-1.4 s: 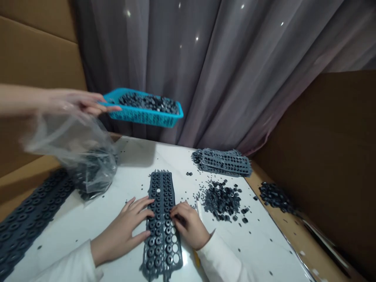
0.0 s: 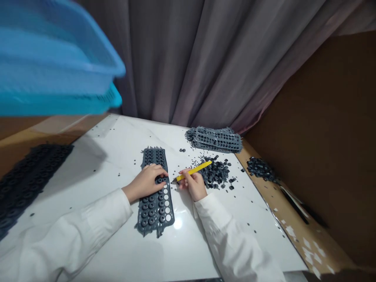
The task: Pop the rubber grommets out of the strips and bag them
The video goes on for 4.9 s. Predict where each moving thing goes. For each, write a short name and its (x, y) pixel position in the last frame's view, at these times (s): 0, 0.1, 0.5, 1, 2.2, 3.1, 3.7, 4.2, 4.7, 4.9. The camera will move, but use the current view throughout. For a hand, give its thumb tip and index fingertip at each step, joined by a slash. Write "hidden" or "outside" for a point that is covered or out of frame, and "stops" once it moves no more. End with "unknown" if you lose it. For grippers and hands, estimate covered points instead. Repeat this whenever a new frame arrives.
yellow craft knife: (193, 171) (193, 174) (190, 181) (191, 180) (190, 177) (190, 172) (187, 171) stops
left hand: (165, 181)/(168, 177) (165, 181)/(168, 177) (166, 182)/(169, 177) (165, 181)/(169, 177) (165, 180)/(162, 183) (162, 174)/(165, 173) (165, 176)/(164, 179) (162, 156)/(162, 155) (165, 173)/(167, 173) (166, 171)/(166, 175)
right hand: (182, 169)/(180, 174) (178, 172)/(180, 176) (176, 174)/(179, 179) (173, 178)/(179, 181) (174, 180)/(178, 180) (173, 172)/(177, 174) (173, 175)/(176, 175) (174, 171)/(178, 172) stops

